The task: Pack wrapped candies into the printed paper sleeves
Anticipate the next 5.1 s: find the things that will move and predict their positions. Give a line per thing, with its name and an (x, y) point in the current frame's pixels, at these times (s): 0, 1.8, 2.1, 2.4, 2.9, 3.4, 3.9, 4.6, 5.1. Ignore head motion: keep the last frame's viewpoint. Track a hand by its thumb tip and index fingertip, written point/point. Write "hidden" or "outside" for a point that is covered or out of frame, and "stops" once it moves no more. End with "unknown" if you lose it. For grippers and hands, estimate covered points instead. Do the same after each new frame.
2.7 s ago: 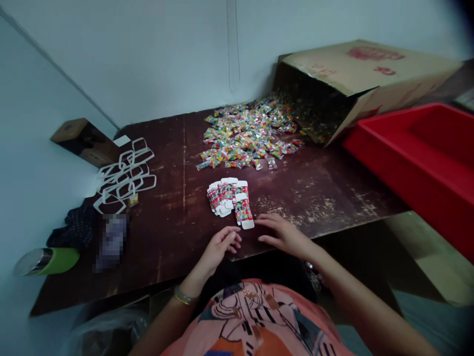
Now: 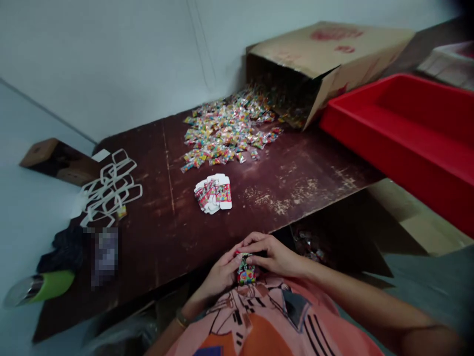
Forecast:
printed paper sleeve: (246, 270) (259, 237) (258, 237) (262, 254) (245, 294) (239, 302) (332, 250) hidden hidden
printed paper sleeve: (224, 193) (224, 193) (224, 193) (224, 193) (224, 193) (224, 193) (224, 193) (221, 215) (229, 239)
printed paper sleeve: hidden hidden hidden hidden hidden hidden hidden (213, 216) (213, 227)
right hand: (248, 261)/(237, 255) (261, 231)/(254, 225) (266, 240)/(250, 233) (259, 251)/(249, 247) (247, 273)/(241, 267) (245, 266)/(242, 265) (326, 234)/(320, 224) (231, 226)/(224, 224) (229, 243)/(230, 237)

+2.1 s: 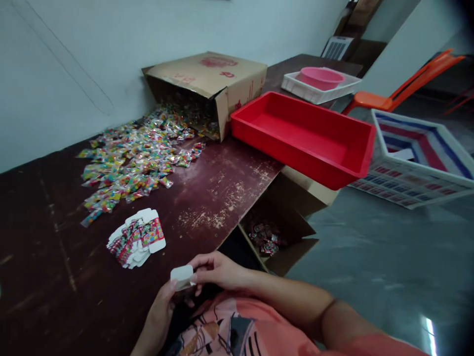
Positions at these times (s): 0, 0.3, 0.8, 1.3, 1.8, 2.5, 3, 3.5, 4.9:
printed paper sleeve: (183, 284) (192, 303) (179, 355) outside (260, 247) hidden hidden hidden hidden
printed paper sleeve: (152, 232) (152, 232) (152, 232) (152, 232) (152, 232) (153, 267) (169, 293) (173, 302) (184, 328)
printed paper sleeve: hidden hidden hidden hidden hidden (121, 285) (125, 302) (128, 321) (142, 314)
left hand: (179, 281)/(190, 283) (189, 298)/(191, 284) outside/(194, 323) outside/(186, 316) (188, 310)/(195, 282) (122, 321)/(153, 291) unknown
right hand: (192, 282)/(182, 278) (191, 298)/(177, 301) (178, 343)/(174, 334) (172, 336)/(174, 331) (252, 239)/(249, 230) (158, 282)/(148, 284) (159, 307)/(161, 296) (159, 324)/(157, 320) (161, 323)/(158, 327)

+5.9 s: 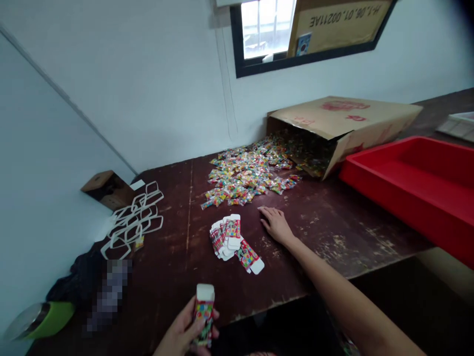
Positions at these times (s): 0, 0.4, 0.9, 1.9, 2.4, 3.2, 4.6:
printed paper sleeve: (231, 311) (242, 286) (255, 312) (252, 319) (255, 314) hidden hidden
printed paper sleeve: (247, 255) (247, 255) (247, 255) (247, 255) (247, 255) (244, 253) (259, 334)
right hand: (263, 220)/(259, 212) (295, 309)/(284, 291) (264, 293)/(259, 292) (259, 304)/(251, 303) (265, 301)/(257, 296) (255, 300)/(247, 267) (267, 319)/(262, 292)

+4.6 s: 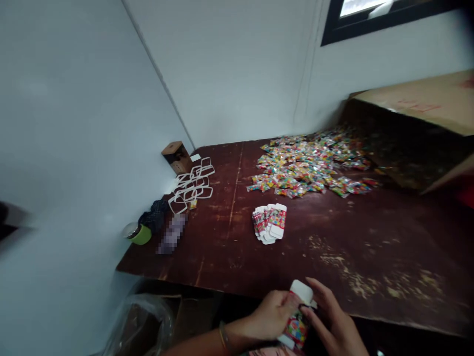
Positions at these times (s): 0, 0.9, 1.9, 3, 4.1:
printed paper sleeve: (297, 316) (304, 342) (304, 321) (307, 326) (267, 270)
left hand: (306, 301)/(308, 316) (301, 330)/(318, 325) (296, 307)/(304, 318) (304, 325)/(311, 317) (269, 276)/(269, 265)
right hand: (309, 310)/(304, 283) (303, 323)/(294, 322) (307, 306)/(301, 308) (308, 308)/(301, 311) (341, 226)/(334, 216)

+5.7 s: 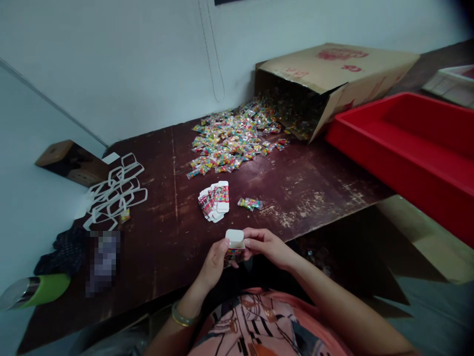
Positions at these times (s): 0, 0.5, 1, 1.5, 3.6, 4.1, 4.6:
printed paper sleeve: (235, 247) (235, 254) (236, 262) (233, 255) hidden hidden hidden
printed paper sleeve: (222, 195) (222, 195) (222, 195) (222, 195) hidden hidden (254, 288)
left hand: (229, 239)/(242, 245) (231, 246)/(240, 242) (237, 255)/(244, 246) (236, 255)/(241, 244) unknown
right hand: (245, 245)/(239, 242) (239, 249)/(227, 246) (239, 247)/(234, 247) (237, 238)/(234, 241) unknown

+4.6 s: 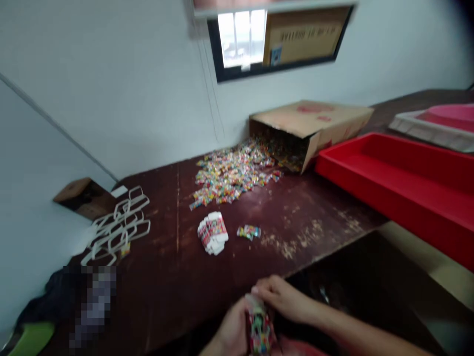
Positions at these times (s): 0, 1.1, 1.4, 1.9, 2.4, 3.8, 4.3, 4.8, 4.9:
printed paper sleeve: (258, 327) (228, 298) (246, 280) (243, 283) (242, 295) (271, 288) hidden hidden hidden
printed paper sleeve: (217, 226) (217, 226) (217, 226) (217, 226) (217, 226) (217, 226) (215, 227) (230, 298) (231, 289)
teal and red wrapped candy: (253, 231) (255, 230) (254, 258) hidden hidden hidden hidden hidden hidden
left hand: (254, 292)/(267, 307) (228, 312)/(228, 298) (249, 288)/(249, 275) (246, 291)/(250, 286) (241, 292)/(248, 289) (242, 288)/(248, 277) (218, 280)/(229, 277) (245, 291)/(241, 285) (247, 300)/(241, 288)
right hand: (252, 290)/(262, 310) (260, 236)/(256, 230) (259, 261)/(256, 258) (253, 276)/(250, 267) (246, 292)/(236, 294) (273, 276)/(270, 281) (224, 237)/(221, 239) (231, 287)/(226, 280) (231, 293)/(231, 286)

